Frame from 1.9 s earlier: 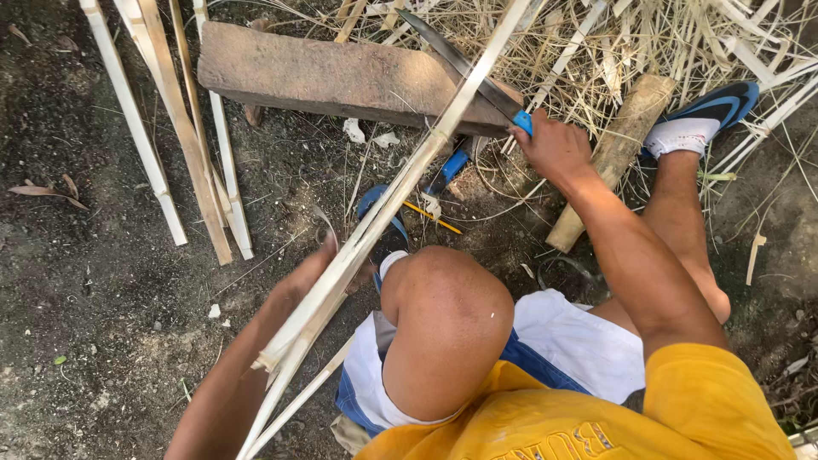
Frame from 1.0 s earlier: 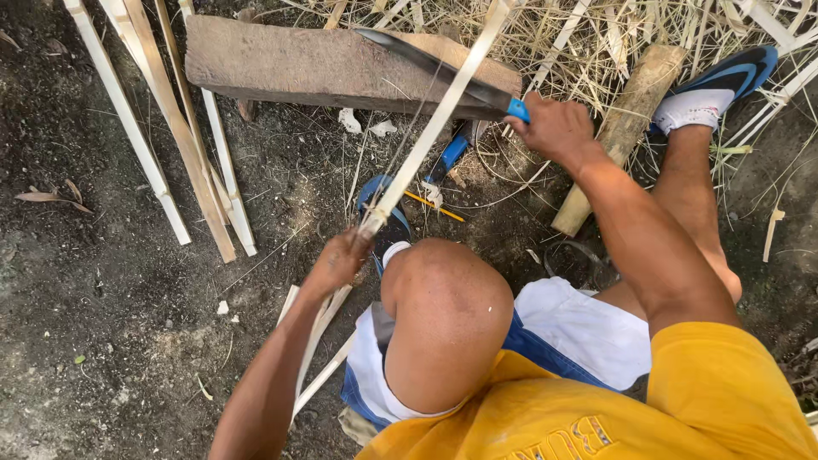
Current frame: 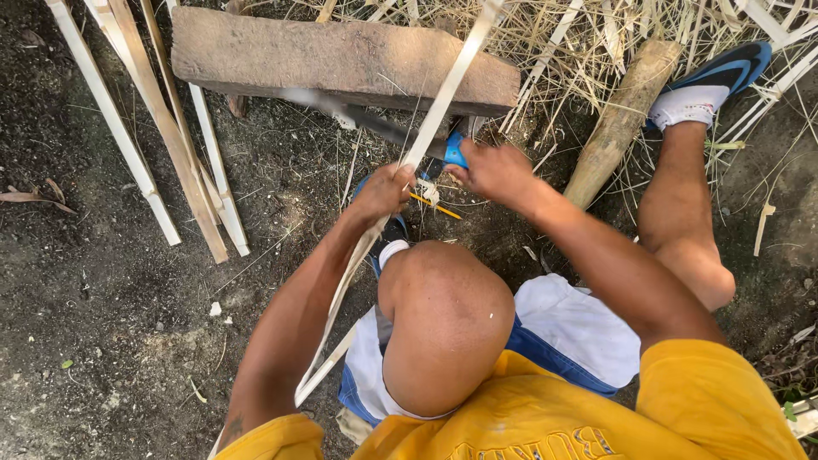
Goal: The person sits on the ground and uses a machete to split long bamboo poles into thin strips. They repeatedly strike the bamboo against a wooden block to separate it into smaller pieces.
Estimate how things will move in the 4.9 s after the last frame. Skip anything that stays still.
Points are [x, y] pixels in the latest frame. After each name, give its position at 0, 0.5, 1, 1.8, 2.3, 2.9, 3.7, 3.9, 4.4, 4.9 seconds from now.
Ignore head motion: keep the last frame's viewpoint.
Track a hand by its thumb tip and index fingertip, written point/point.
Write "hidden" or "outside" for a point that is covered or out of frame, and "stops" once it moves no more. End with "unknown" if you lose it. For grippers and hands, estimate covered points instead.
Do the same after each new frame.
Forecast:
machete with blue handle: [383, 128] [452, 58] [369, 153] [511, 70] [454, 89] [432, 99] [452, 96] [469, 78] [406, 135] [574, 23]
long bamboo strip: [390, 202] [385, 198] [387, 208] [390, 211] [385, 222] [385, 222] [379, 192] [381, 196] [378, 196] [344, 235]
short split bamboo piece: hidden hidden hidden [426, 96] [382, 64] [212, 158] hidden hidden hidden hidden
left hand: [403, 169]/[405, 188] [377, 211]/[379, 234] [378, 222]/[377, 243] [377, 163]/[377, 159] [371, 152]/[370, 148] [360, 123]/[361, 126] [380, 197]/[380, 199] [386, 197]/[387, 203] [382, 194]/[381, 207] [344, 238]/[338, 248]
right hand: [462, 147]/[485, 144] [482, 113]/[505, 111] [458, 166]/[475, 154] [514, 131]/[520, 146] [472, 160]/[477, 173] [468, 165]/[471, 186] [483, 174]/[495, 173] [495, 154]/[513, 149] [468, 160]/[491, 157] [555, 75]/[573, 92]

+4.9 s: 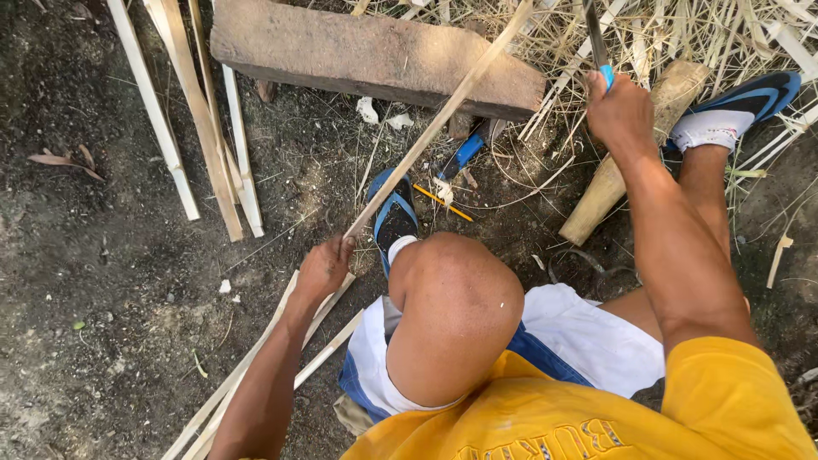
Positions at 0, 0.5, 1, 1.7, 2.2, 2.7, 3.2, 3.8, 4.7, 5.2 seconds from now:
machete with blue handle: [594, 36] [405, 172] [409, 167] [479, 103] [412, 163] [561, 62] [398, 179] [478, 85] [460, 87] [471, 83]
long bamboo strip: [355, 230] [372, 201] [374, 209] [370, 213] [376, 215] [347, 230] [388, 211] [375, 195] [320, 251] [300, 267]
left hand: [354, 234]/[348, 244] [373, 203]/[367, 207] [373, 216]/[366, 216] [387, 200]/[377, 196] [371, 221]/[363, 216] [338, 244]/[335, 240] [391, 205]/[388, 208] [400, 172]/[396, 174] [371, 200]/[363, 190] [369, 165]/[369, 148]
right hand: [573, 85]/[589, 103] [475, 188]/[501, 181] [488, 182]/[510, 174] [509, 166]/[528, 167] [489, 170]/[510, 158] [553, 115]/[572, 129] [469, 188]/[487, 176] [498, 147]/[520, 140] [510, 140]/[532, 139] [501, 146]/[519, 147]

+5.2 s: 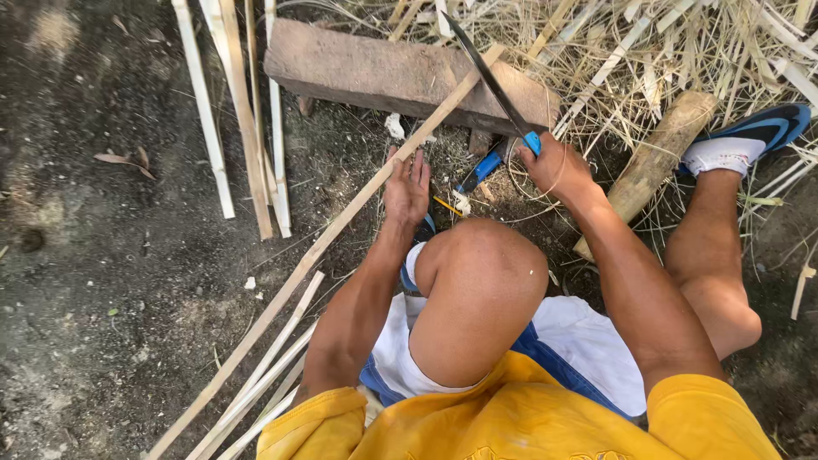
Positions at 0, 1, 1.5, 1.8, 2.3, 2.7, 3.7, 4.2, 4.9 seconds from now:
machete with blue handle: [496, 89] [593, 107] [503, 117] [503, 101] [471, 154] [454, 141] [577, 103] [501, 115] [436, 168]
long bamboo strip: [322, 245] [402, 155] [420, 190] [417, 200] [405, 214] [400, 218] [384, 227] [395, 223] [407, 215]
left hand: [394, 159]/[396, 146] [416, 152]/[405, 155] [445, 176]/[434, 176] [430, 192]/[420, 196] [406, 215]/[395, 221] [403, 220]/[394, 225] [370, 241]/[365, 244] [407, 216]/[392, 220] [421, 210]/[413, 222]
right hand: [520, 149]/[537, 152] [561, 184]/[549, 191] [523, 190]/[538, 194] [523, 168]/[542, 174] [523, 187]/[541, 183] [516, 185]/[537, 178] [579, 161]/[598, 159] [515, 191]/[536, 190] [497, 207]/[517, 200]

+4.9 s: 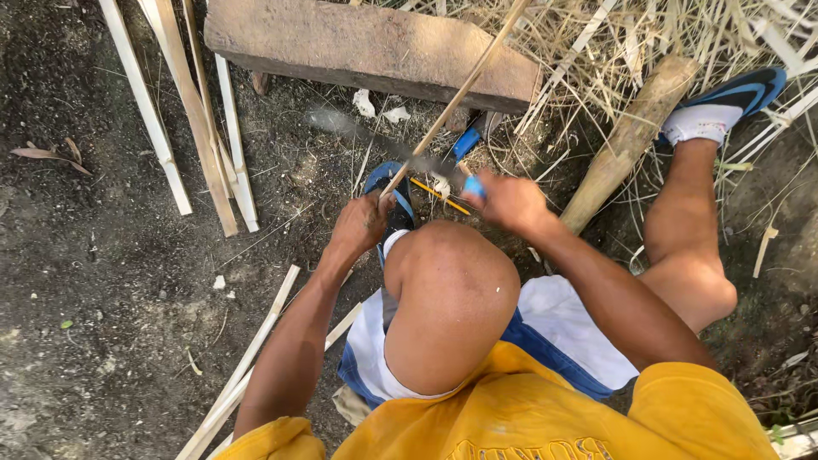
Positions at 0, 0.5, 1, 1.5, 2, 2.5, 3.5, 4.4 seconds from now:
machete with blue handle: [403, 153] [498, 64] [425, 115] [517, 65] [475, 72] [550, 61] [491, 85] [415, 132]
long bamboo strip: [377, 204] [362, 217] [395, 182] [364, 218] [354, 212] [351, 224] [354, 215] [371, 191]
left hand: [390, 199]/[384, 211] [368, 216]/[364, 223] [421, 152]/[419, 162] [397, 181]/[405, 190] [368, 201]/[361, 205] [352, 228]/[342, 222] [358, 216]/[353, 217] [403, 159]/[399, 152]
right hand: [469, 191]/[489, 181] [528, 118]/[550, 121] [481, 165]/[500, 160] [531, 113]/[548, 124] [516, 139]/[539, 141] [559, 114]/[575, 125] [515, 139]/[535, 141] [482, 174]/[502, 167]

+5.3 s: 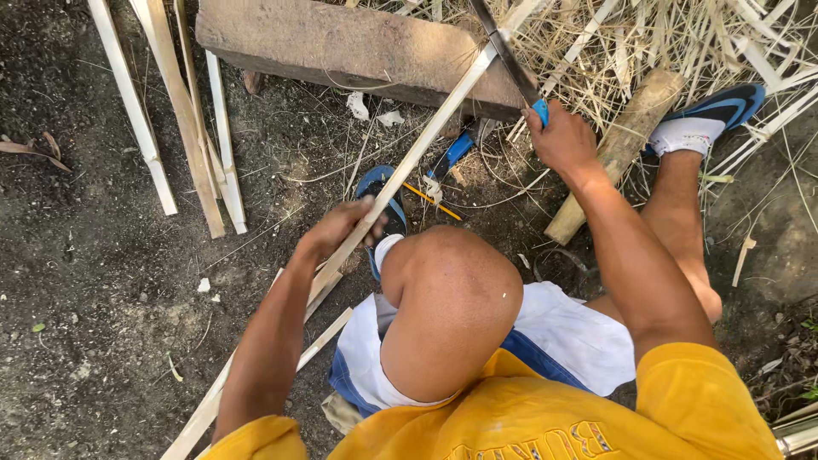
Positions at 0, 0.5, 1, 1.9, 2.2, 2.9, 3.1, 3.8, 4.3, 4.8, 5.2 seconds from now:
machete with blue handle: [509, 61] [546, 60] [523, 59] [533, 59] [519, 62] [473, 78] [390, 167] [398, 150] [384, 166] [397, 174] [485, 80]
long bamboo strip: [351, 240] [329, 231] [347, 229] [351, 242] [365, 215] [358, 238] [370, 238] [360, 235] [335, 237] [327, 234] [344, 239]
left hand: [369, 197]/[382, 222] [353, 220]/[340, 208] [356, 223]/[347, 225] [354, 249]/[344, 246] [404, 178]/[400, 178] [386, 199]/[389, 215] [403, 192]/[408, 209] [380, 207]/[378, 230] [373, 201]/[365, 209] [357, 203]/[353, 205] [380, 213]/[367, 199]
right hand: [530, 111]/[548, 120] [542, 105]/[557, 119] [521, 110]/[538, 115] [547, 109]/[569, 120] [521, 118]/[548, 116] [504, 142]/[522, 149] [469, 183]/[488, 172] [483, 178]/[500, 170] [465, 192]/[483, 177] [474, 193]/[496, 183] [522, 145]/[542, 148]

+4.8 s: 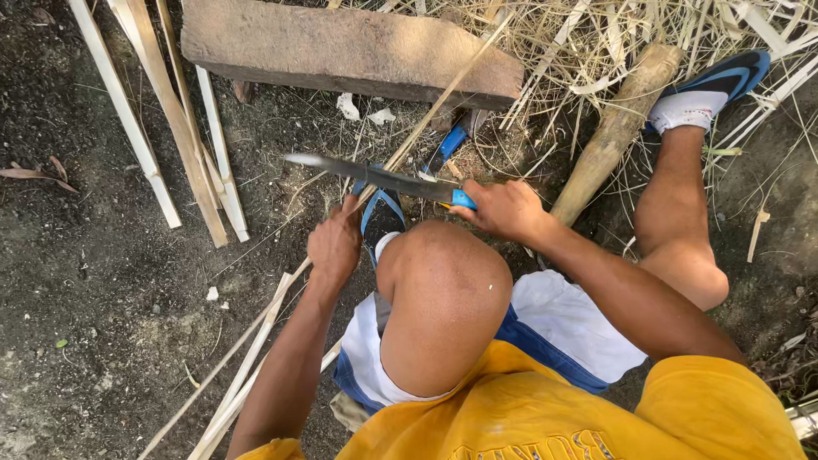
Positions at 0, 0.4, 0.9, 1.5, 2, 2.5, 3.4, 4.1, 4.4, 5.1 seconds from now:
machete with blue handle: [390, 180] [471, 81] [579, 42] [512, 65] [442, 90] [336, 146] [324, 103] [291, 117] [353, 89] [473, 91]
long bamboo strip: [327, 243] [344, 247] [340, 250] [330, 264] [306, 282] [194, 442] [224, 458] stops
pale bamboo strip: [213, 118] [213, 118] [213, 118] [213, 118] [213, 118] [213, 118] [213, 118] [195, 70] [228, 52] [463, 93]
left hand: [353, 211]/[348, 213] [376, 219]/[362, 207] [360, 231]/[352, 233] [361, 227]/[356, 231] [392, 180]/[381, 161] [355, 235]/[347, 224] [266, 214]/[235, 208] [210, 164]/[212, 176] [239, 172]/[238, 179] [395, 187]/[400, 175]
right hand: [468, 194]/[489, 183] [513, 143]/[533, 144] [554, 96]/[562, 114] [532, 107]/[546, 118] [477, 151]/[492, 154] [401, 189]/[419, 181] [367, 158]/[385, 155] [353, 178]/[368, 163] [406, 168]/[422, 147] [512, 158]/[529, 146]

